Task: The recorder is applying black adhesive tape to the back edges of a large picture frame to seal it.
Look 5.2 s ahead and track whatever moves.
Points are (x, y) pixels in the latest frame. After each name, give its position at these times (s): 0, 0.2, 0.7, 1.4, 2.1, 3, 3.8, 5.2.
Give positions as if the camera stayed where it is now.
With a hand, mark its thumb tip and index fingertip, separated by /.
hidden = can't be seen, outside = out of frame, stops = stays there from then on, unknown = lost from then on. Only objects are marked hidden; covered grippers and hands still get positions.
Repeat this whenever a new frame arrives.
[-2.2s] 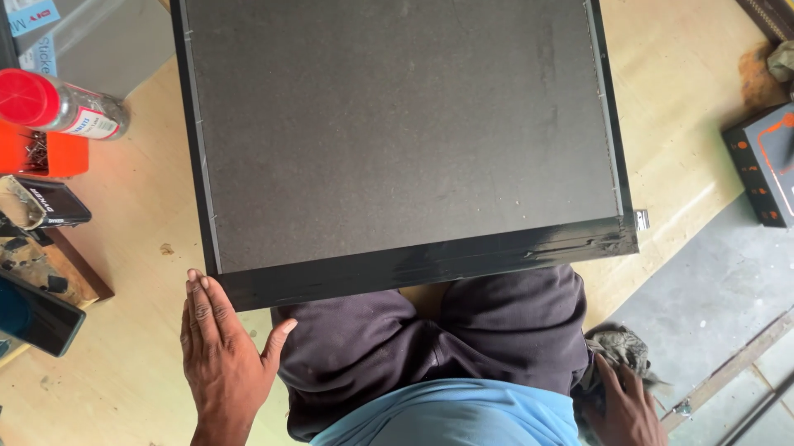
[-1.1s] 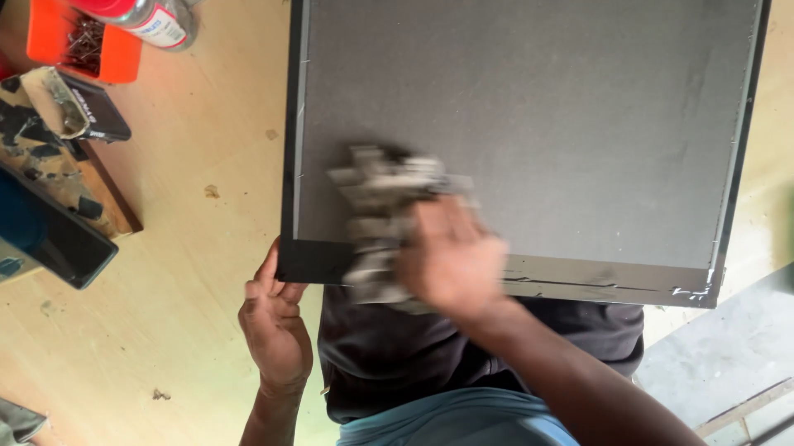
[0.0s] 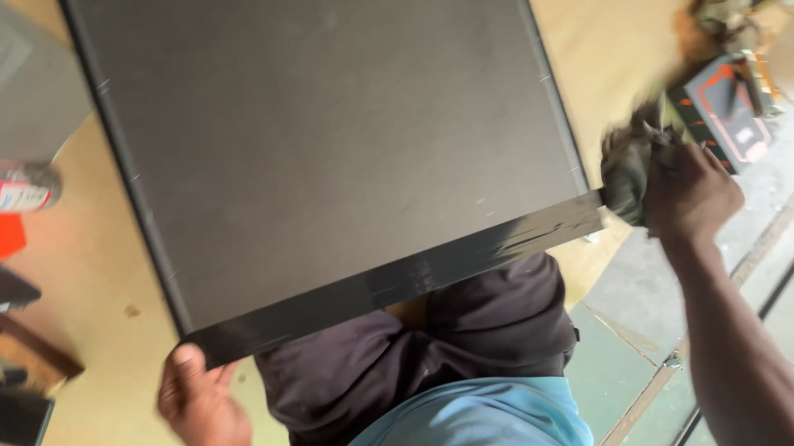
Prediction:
large black picture frame: (341, 149) (316, 146) (310, 124) (310, 124) (310, 124) (310, 124) (304, 75) hidden
crumpled grey rag: (641, 167) (711, 241) (723, 277) (723, 277) (723, 277) (723, 277) (723, 277) hidden
black tape roll: (612, 208) (612, 208) (612, 208) (617, 233) (671, 225) (49, 46) hidden outside
slim white utility knife: hidden hidden hidden (602, 264) (616, 248) (633, 280) hidden hidden
left hand: (186, 348)/(207, 344) (133, 355)/(147, 350) (419, 191)/(417, 151) (586, 242)/(583, 237) (632, 237)/(644, 233) (123, 115)/(117, 70) (82, 82)/(77, 124) outside
right hand: (664, 173)/(667, 180) (730, 235)/(741, 242) (573, 223)/(586, 198) (614, 298)/(626, 278) (617, 286)/(632, 253) (601, 139)/(587, 128) (489, 21)/(489, 28) unknown

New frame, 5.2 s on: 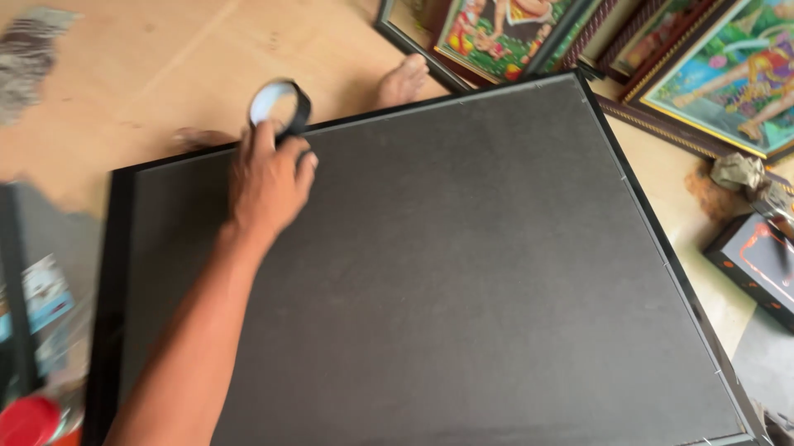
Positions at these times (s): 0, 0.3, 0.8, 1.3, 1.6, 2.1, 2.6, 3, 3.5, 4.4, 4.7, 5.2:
large black picture frame: hidden (453, 275) (365, 315) stops
black tape roll: (280, 110) (269, 439) outside outside outside outside outside outside outside outside outside outside
left hand: (314, 158)/(303, 149) (323, 444)/(322, 431) outside outside outside outside outside outside outside outside outside outside

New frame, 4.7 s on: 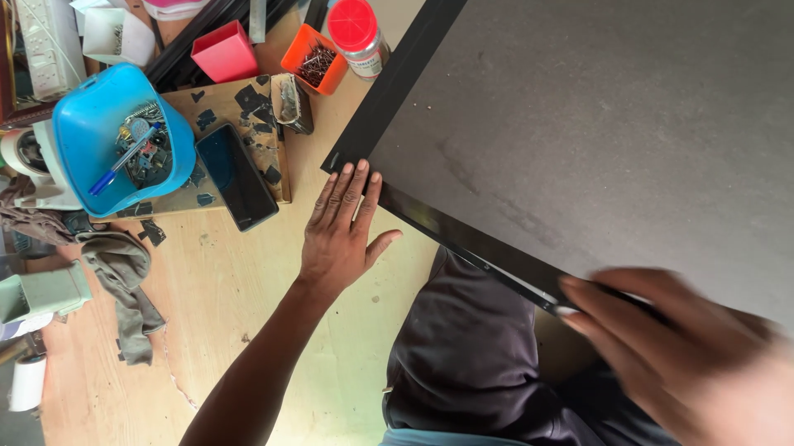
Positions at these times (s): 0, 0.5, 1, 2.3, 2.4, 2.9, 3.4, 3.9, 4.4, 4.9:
black tape roll: (614, 304) (700, 368) (652, 341) outside outside outside outside outside stops
left hand: (402, 238)/(376, 176) (409, 229)/(379, 172) (408, 231)/(382, 173) (616, 426)/(624, 338) (615, 419)/(619, 335) unknown
right hand: (574, 330)/(571, 293) (664, 382)/(667, 355) (661, 375)/(637, 336) outside outside outside outside (677, 326)/(752, 285) outside outside

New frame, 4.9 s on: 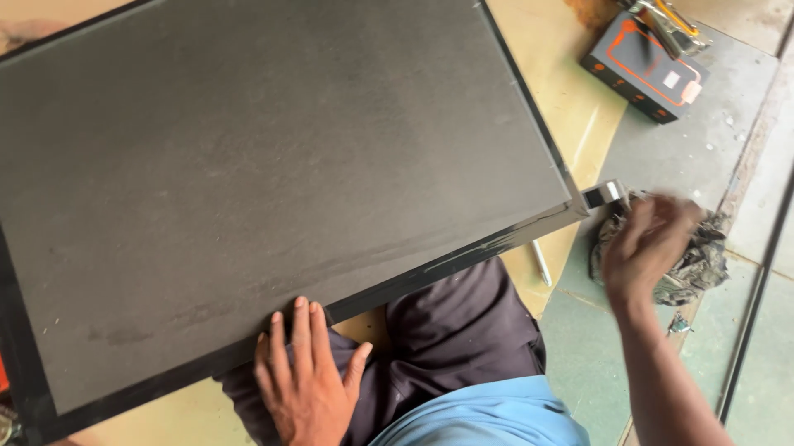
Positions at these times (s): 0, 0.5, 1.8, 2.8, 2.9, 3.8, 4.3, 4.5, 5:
black tape roll: (603, 195) (612, 193) (613, 203) (340, 274) (361, 301) (331, 302) (318, 327) (286, 339) (245, 362)
slim white utility knife: (541, 263) (596, 236) (579, 214) hidden hidden hidden hidden hidden hidden
left hand: (366, 342)/(313, 302) (615, 176)/(621, 142) (592, 211)/(606, 206) (345, 314)/(335, 286) (360, 333)/(354, 310) (13, 439)/(3, 431) outside outside/(64, 438) (202, 384)/(197, 377)
right hand: (649, 202)/(657, 204) (594, 262)/(602, 259) (589, 250)/(589, 218) unknown

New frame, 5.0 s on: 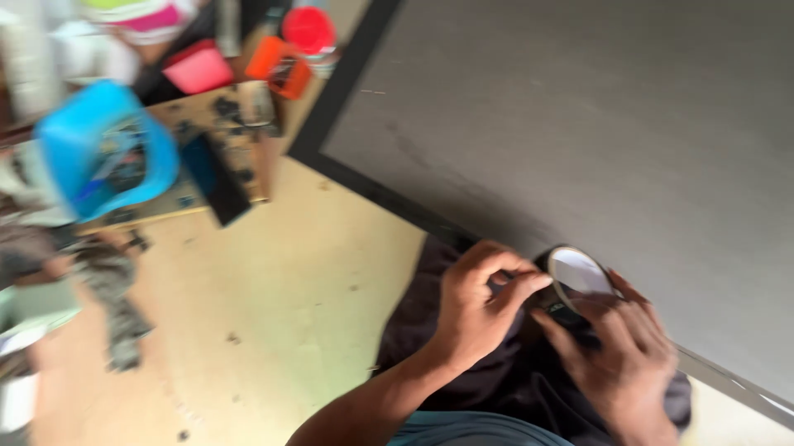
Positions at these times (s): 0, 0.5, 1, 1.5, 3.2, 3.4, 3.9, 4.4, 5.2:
black tape roll: (578, 287) (616, 291) (576, 269) (556, 263) (738, 327) (702, 330) (629, 305) (624, 303) (672, 330)
left hand: (535, 268)/(525, 256) (304, 118)/(295, 117) (303, 120)/(294, 121) (304, 120)/(294, 120) (362, 202)/(325, 137) (365, 202)/(332, 137) (366, 200)/(330, 136) (372, 210)/(337, 142) (604, 367)/(610, 285)
right hand: (538, 318)/(574, 305) (595, 296)/(600, 277) (558, 282)/(556, 262) (553, 290)/(536, 254) (728, 342)/(725, 316) (672, 340)/(675, 315) (669, 339)/(617, 296) (656, 338)/(622, 296) (674, 350)/(662, 297)

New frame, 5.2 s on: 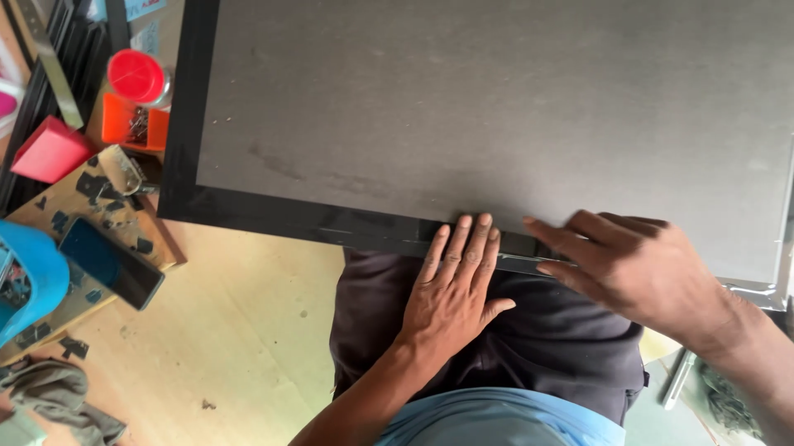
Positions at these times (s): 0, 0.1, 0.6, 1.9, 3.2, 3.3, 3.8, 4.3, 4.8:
black tape roll: (571, 248) (589, 255) outside (781, 272) hidden hidden (749, 272) (757, 316) outside
slim white utility knife: (679, 379) (679, 379) (679, 379) (679, 379) (679, 379) (679, 379) (679, 379) outside outside
left hand: (519, 309)/(494, 232) (521, 308)/(495, 231) (523, 319)/(485, 244) (529, 327)/(487, 242) (502, 304)/(477, 240) (503, 302)/(475, 241) (687, 262)/(685, 204) (788, 315)/(756, 288) outside
right hand: (562, 272)/(534, 227) (580, 283)/(559, 224) outside (756, 260)/(784, 230) (687, 300)/(785, 284) (687, 317)/(786, 301) (737, 366)/(785, 353) outside/(786, 408) outside

